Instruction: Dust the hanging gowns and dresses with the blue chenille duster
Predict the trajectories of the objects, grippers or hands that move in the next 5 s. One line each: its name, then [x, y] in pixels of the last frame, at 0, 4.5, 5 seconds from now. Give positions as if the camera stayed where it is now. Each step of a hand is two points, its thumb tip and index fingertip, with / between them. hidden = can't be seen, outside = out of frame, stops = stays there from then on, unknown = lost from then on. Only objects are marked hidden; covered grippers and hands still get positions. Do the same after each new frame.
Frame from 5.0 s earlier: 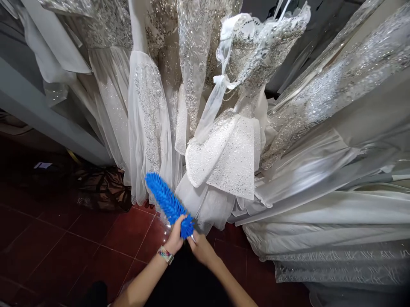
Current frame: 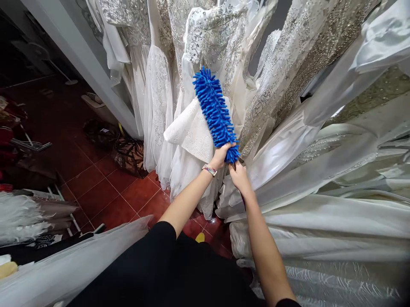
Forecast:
blue chenille duster with purple handle: [217, 118] [214, 220] [363, 161]
right hand: [229, 163]/[228, 160] [248, 269]/[245, 270] [362, 235]/[349, 224]

